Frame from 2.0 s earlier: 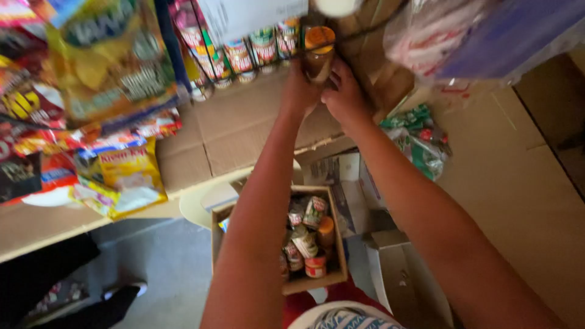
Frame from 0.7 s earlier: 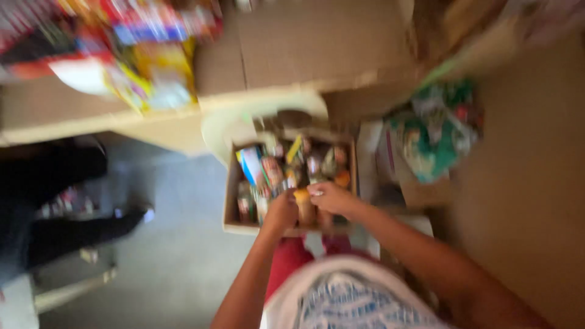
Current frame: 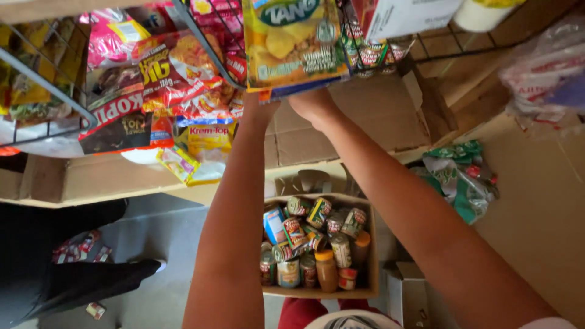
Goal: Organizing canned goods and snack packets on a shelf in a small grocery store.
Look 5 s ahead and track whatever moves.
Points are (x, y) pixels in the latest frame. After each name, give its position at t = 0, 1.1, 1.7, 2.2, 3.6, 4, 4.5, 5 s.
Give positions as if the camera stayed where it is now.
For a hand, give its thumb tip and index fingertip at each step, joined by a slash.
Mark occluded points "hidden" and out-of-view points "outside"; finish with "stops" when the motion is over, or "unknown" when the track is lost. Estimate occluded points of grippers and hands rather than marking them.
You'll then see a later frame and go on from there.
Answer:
red sardine can with green stripe: hidden (261, 245) (259, 239) (257, 233) stops
left hand: (281, 80)/(276, 64) (263, 255)/(251, 238) (264, 218)/(266, 190) (284, 104)/(285, 91) (264, 269)/(254, 260) (254, 255)/(259, 237) (281, 93)/(284, 81) (292, 75)/(296, 65)
right hand: (285, 84)/(282, 77) (276, 273)/(263, 242) (285, 208)/(275, 181) (292, 110)/(287, 93) (276, 278)/(272, 258) (285, 252)/(275, 236) (314, 89)/(316, 53) (308, 80)/(308, 65)

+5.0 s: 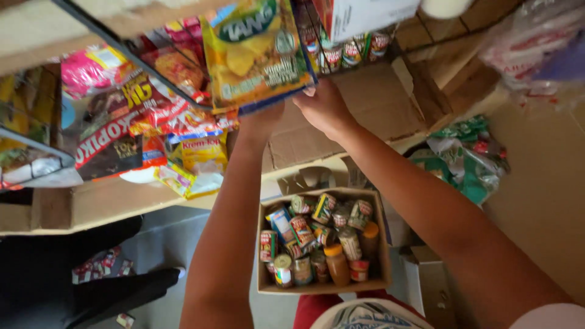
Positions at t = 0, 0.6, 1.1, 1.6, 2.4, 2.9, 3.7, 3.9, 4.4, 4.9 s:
red Young's Town sardine can: hidden (293, 225) (301, 269) stops
red sardine can with green stripe: hidden hidden hidden hidden hidden (276, 163) (275, 237) (277, 241) (275, 232) (275, 232)
left hand: (278, 90)/(280, 80) (285, 242)/(279, 222) (297, 280)/(292, 266) (280, 193)/(284, 166) (274, 100)/(274, 86) (264, 189)/(263, 156) (270, 252)/(271, 237) (274, 241)/(268, 225) (271, 90)/(272, 74) (287, 64)/(282, 48)
right hand: (292, 96)/(290, 81) (318, 244)/(305, 223) (322, 282)/(304, 278) (310, 181)/(295, 168) (290, 112)/(288, 103) (297, 191)/(288, 153) (293, 253)/(277, 233) (288, 244)/(269, 230) (314, 85)/(312, 45) (312, 77)/(307, 35)

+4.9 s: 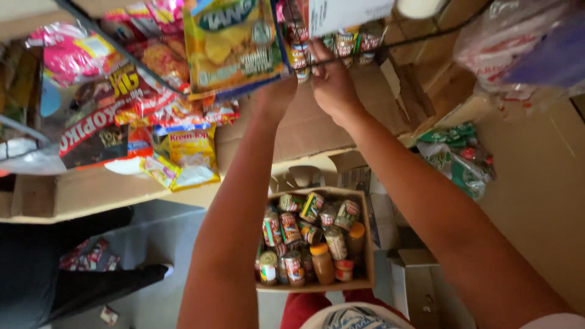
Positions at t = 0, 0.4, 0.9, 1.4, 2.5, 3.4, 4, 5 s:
red sardine can with green stripe: (300, 60) (288, 156) (301, 241) (304, 250) (313, 250) stops
red Young's Town sardine can: hidden hidden hidden hidden hidden (313, 214) (318, 233) (331, 224)
left hand: (291, 66)/(287, 49) (274, 183)/(275, 150) (295, 250)/(291, 232) (294, 261)/(299, 245) (302, 89)/(303, 79) (311, 229)/(305, 210) (307, 241)/(309, 214) (324, 37)/(326, 18)
right hand: (315, 80)/(312, 38) (314, 182)/(304, 146) (313, 252)/(300, 238) (316, 249)/(311, 244) (323, 101)/(319, 65) (334, 232)/(320, 208) (336, 243)/(324, 223) (334, 61)/(341, 25)

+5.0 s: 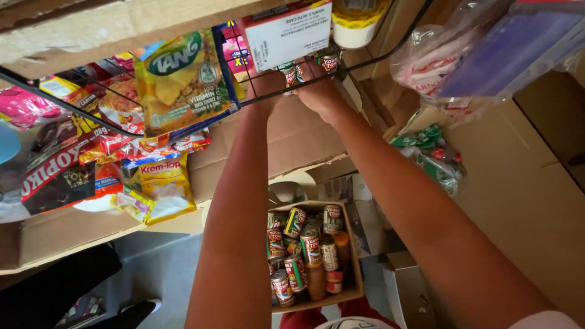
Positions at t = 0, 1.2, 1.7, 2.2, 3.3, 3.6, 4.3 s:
sardine can with pale metal lid: (288, 75) (285, 231) (304, 227) stops
sardine can with shiny silver end: hidden hidden hidden (319, 71) (321, 193) (318, 211) (327, 206)
left hand: (282, 66)/(281, 48) (283, 241)/(271, 226) (277, 220)/(276, 202) (306, 79)/(301, 64) (312, 210)/(305, 186) (316, 228)/(307, 208) (299, 104)/(288, 78)
right hand: (293, 89)/(295, 55) (304, 240)/(293, 220) (309, 224)/(297, 208) (322, 82)/(324, 53) (332, 213)/(325, 181) (331, 224)/(313, 202) (335, 105)/(337, 79)

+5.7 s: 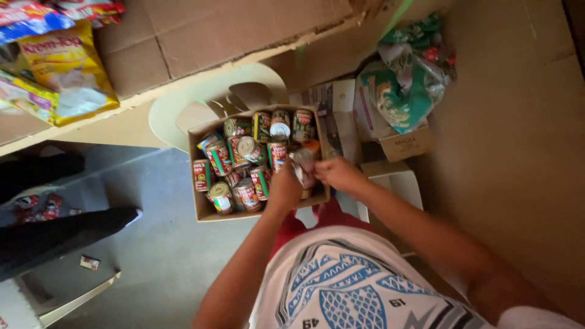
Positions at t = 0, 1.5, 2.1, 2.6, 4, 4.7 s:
dark red sardine can: (303, 166) (320, 169) stops
Young's Town can with yellow stripe: hidden outside (286, 58) (294, 168) (302, 168) (302, 168)
red sardine can with green stripe: hidden hidden hidden hidden outside (310, 128)
left hand: (292, 176)/(290, 160) outside (267, 96)/(261, 45) (279, 170)/(281, 151) outside (301, 137)/(297, 125)
right hand: (314, 170)/(308, 169) outside (306, 89)/(300, 53) (304, 168)/(296, 162) outside (321, 140)/(315, 116)

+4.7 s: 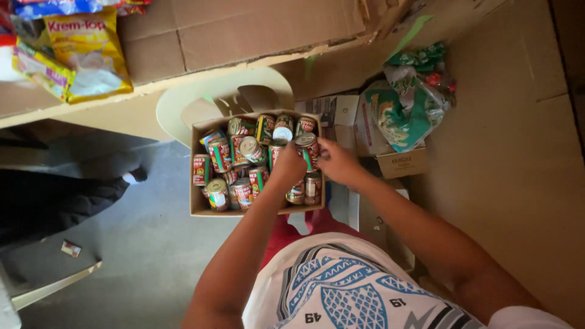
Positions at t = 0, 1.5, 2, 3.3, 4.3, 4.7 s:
red sardine can with green stripe: (307, 152) (249, 156) (249, 156) (249, 156) (249, 156) hidden
red Extra Big noodle packets: hidden outside outside (213, 167) (218, 153) (198, 159)
left hand: (298, 156)/(296, 145) outside outside (192, 182)/(181, 178) (233, 184)/(209, 153) (163, 156)/(145, 137)
right hand: (317, 162)/(314, 138) outside outside (217, 162)/(224, 149) (213, 138)/(194, 123) (181, 147)/(155, 118)

